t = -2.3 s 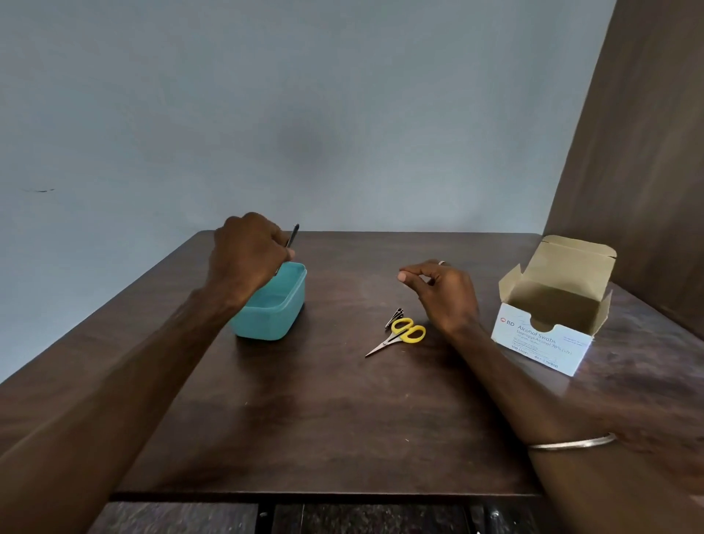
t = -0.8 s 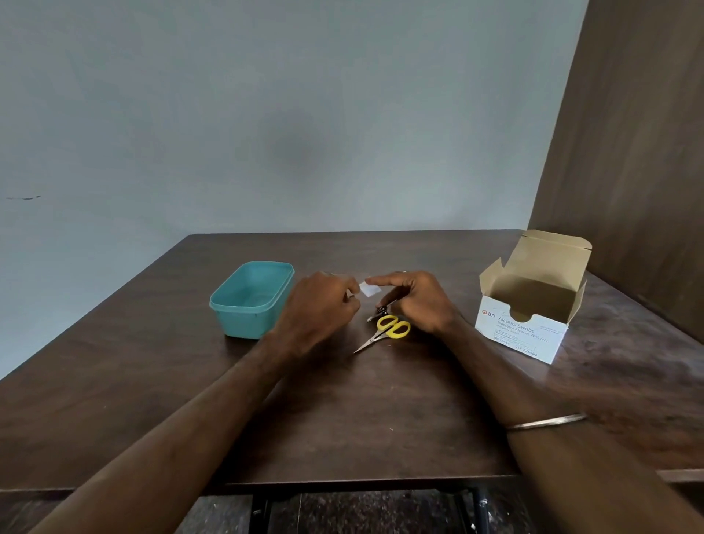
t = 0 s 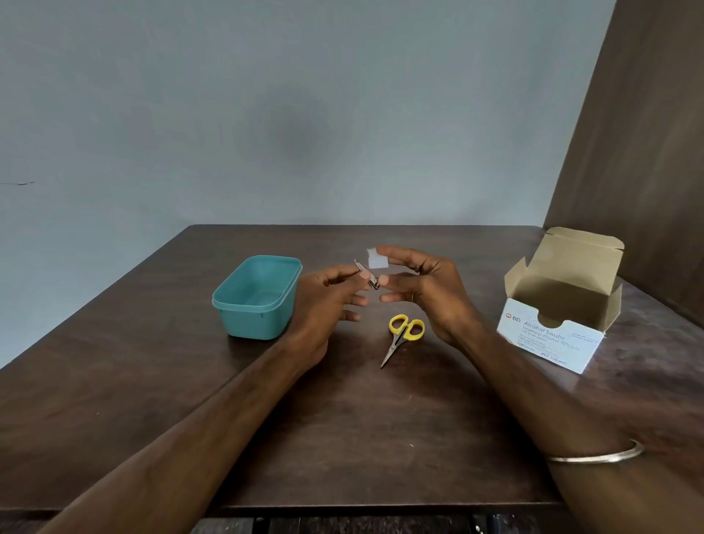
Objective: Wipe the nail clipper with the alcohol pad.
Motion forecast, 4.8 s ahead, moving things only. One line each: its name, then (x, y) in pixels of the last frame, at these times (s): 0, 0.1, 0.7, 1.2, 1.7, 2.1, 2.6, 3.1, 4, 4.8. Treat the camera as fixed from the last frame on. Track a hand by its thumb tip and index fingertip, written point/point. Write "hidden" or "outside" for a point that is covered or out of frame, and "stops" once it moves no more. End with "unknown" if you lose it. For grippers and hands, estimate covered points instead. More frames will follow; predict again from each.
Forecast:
metal nail clipper: (367, 275) (364, 275) (376, 297) (375, 293) (376, 292) (376, 291) (371, 281) (361, 276) (364, 279) (372, 285)
white alcohol pad: (377, 258) (377, 260) (377, 281) (378, 274) (380, 274) (381, 272) (380, 272) (382, 272) (384, 272) (379, 296)
left hand: (364, 273)/(365, 270) (362, 272)/(363, 270) (374, 296)/(381, 283) (370, 305)/(376, 291) (366, 304)/(375, 289) (367, 304)/(373, 288) (365, 281)/(368, 271) (362, 277)/(366, 274) (362, 284)/(360, 267) (364, 288)/(371, 278)
right hand: (381, 280)/(378, 251) (385, 269)/(381, 253) (377, 289)/(378, 276) (378, 283)/(374, 280) (379, 283)/(377, 283) (380, 279)/(376, 282) (381, 274)/(377, 281) (382, 275)/(380, 282) (385, 278)/(382, 269) (375, 300)/(376, 287)

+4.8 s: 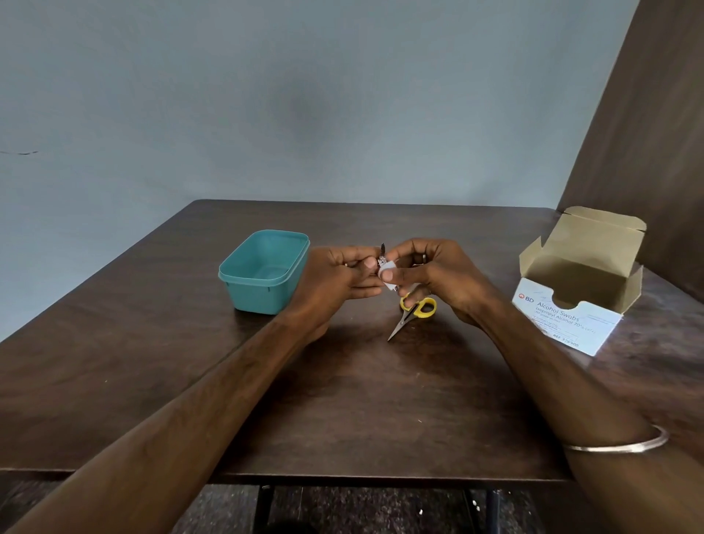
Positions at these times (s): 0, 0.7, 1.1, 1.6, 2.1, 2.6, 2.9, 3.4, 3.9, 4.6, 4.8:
white alcohol pad: (388, 273) (388, 266) (387, 267) (386, 268) (386, 260) (382, 273) (382, 260) (382, 253) (381, 256) (380, 265) (381, 254)
right hand: (384, 277)/(385, 264) (385, 269)/(384, 264) (386, 268)/(383, 262) (385, 271)/(380, 257) (383, 266)/(383, 260) (380, 275)/(377, 263) (382, 262)/(378, 262) (381, 256)/(371, 260) (379, 259)/(373, 255) (375, 268)/(377, 259) (377, 255)/(374, 255)

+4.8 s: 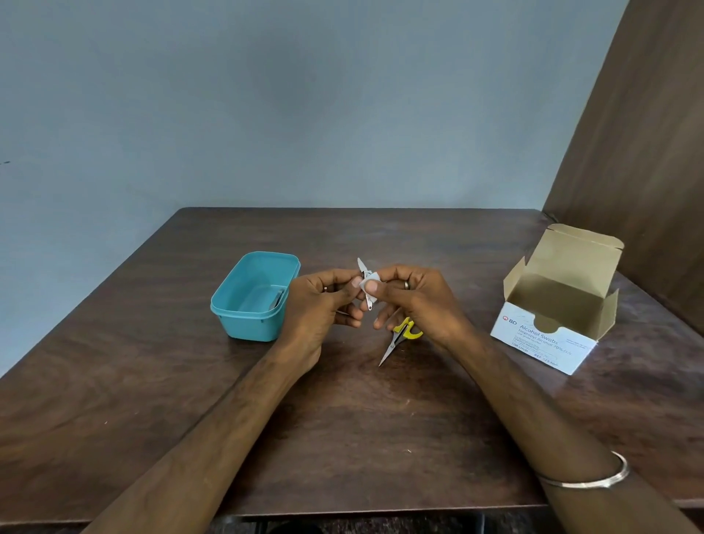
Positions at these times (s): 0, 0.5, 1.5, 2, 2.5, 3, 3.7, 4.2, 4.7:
white alcohol pad: (371, 283) (371, 282) (372, 287) (384, 267) (382, 270) (382, 272) stops
left hand: (357, 282)/(365, 275) (358, 279)/(366, 276) (359, 284)/(366, 272) (359, 278)/(356, 264) (368, 282)/(369, 269) (367, 278)/(367, 265) (361, 285)/(360, 266) (365, 287)/(361, 265) (367, 286)/(367, 261)
right hand: (367, 285)/(363, 284) (370, 283)/(366, 283) (367, 289)/(368, 287) (380, 271)/(381, 267) (379, 273)/(378, 268) (376, 276)/(376, 270) (376, 275)/(375, 269) (376, 277)/(376, 273) (374, 282)/(378, 276)

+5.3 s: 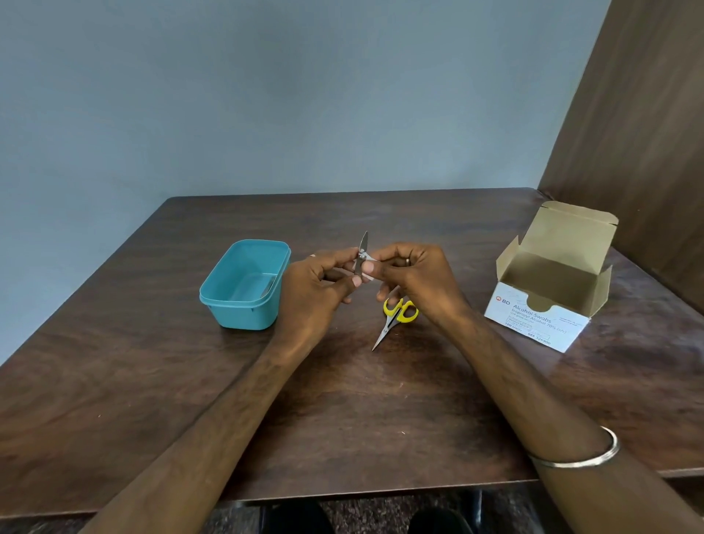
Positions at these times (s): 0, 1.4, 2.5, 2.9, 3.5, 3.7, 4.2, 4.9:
left hand: (360, 274)/(361, 244) (357, 275)/(348, 238) (357, 276)/(356, 242) (357, 279)/(358, 240) (355, 276)/(358, 251) stops

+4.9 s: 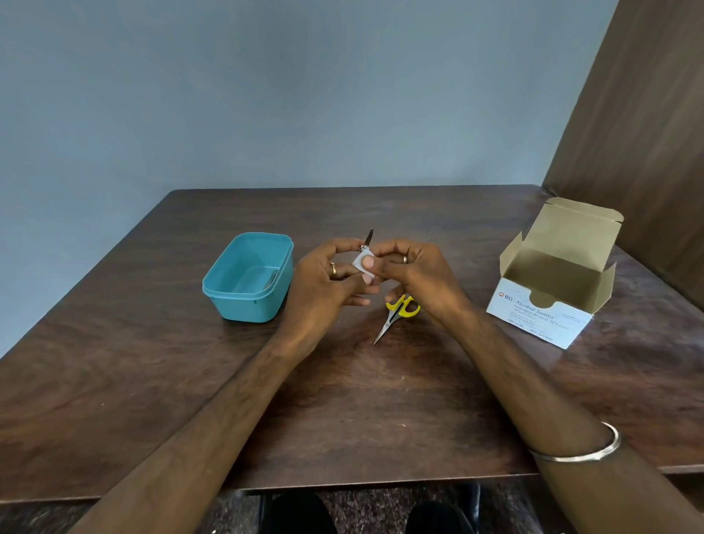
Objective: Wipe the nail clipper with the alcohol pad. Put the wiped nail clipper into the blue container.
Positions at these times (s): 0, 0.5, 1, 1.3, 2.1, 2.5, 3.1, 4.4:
metal nail clipper: (365, 252) (362, 256) (364, 261) (356, 262) (352, 259) (353, 257) (351, 242) hidden
white alcohol pad: (363, 261) (371, 265) (385, 255) (377, 259) (362, 276) (366, 276) (393, 254) (392, 286)
left hand: (371, 275)/(363, 244) (341, 232)/(350, 248) (361, 273)/(355, 262) (350, 271)/(351, 269) (348, 263)/(348, 254) (350, 261)/(348, 249) (353, 246)/(351, 238) (285, 223)/(288, 225)
right hand: (365, 261)/(366, 260) (369, 266)/(366, 267) (379, 260)/(372, 250) (373, 263)/(365, 252) (366, 274)/(359, 263) (365, 274)/(358, 262) (385, 257)/(384, 244) (392, 296)/(386, 290)

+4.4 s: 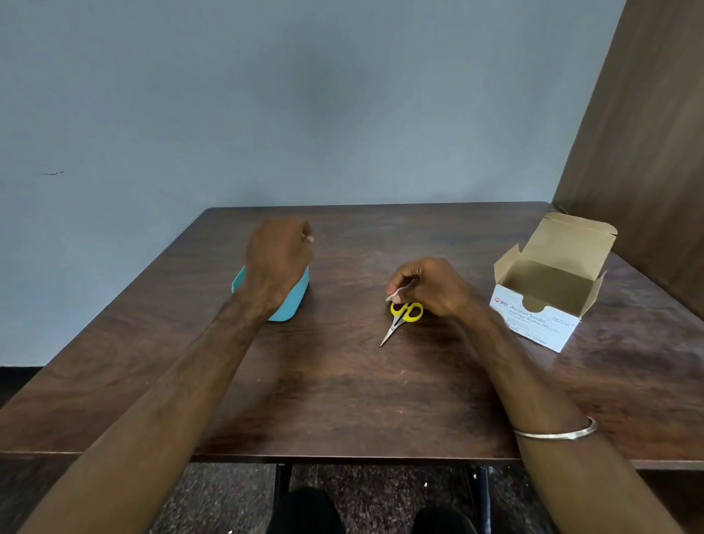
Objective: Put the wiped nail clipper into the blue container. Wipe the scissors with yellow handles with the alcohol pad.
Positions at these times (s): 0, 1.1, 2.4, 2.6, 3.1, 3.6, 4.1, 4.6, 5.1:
white alcohol pad: (397, 292) (400, 260) (380, 265) (380, 267) (382, 266) (389, 257) (384, 261) (393, 253) (401, 253)
scissors with yellow handles: (401, 319) (376, 274) (379, 272) (379, 274) (378, 274) (381, 273) (380, 273) (384, 274) (395, 271)
left hand: (303, 234)/(305, 236) (385, 263)/(367, 256) (364, 256)/(362, 262) (366, 257)/(366, 264) (364, 257)/(367, 266) (364, 256)/(367, 267) (362, 256)/(365, 269) (365, 254)/(366, 260) (382, 273)/(382, 258)
right hand: (397, 301)/(391, 295) (396, 264)/(392, 258) (380, 263)/(379, 260) (380, 267)/(380, 262) (380, 263)/(380, 261) (385, 257)/(388, 255) (383, 260)/(384, 257) (389, 256)/(393, 249) (400, 258)/(405, 249)

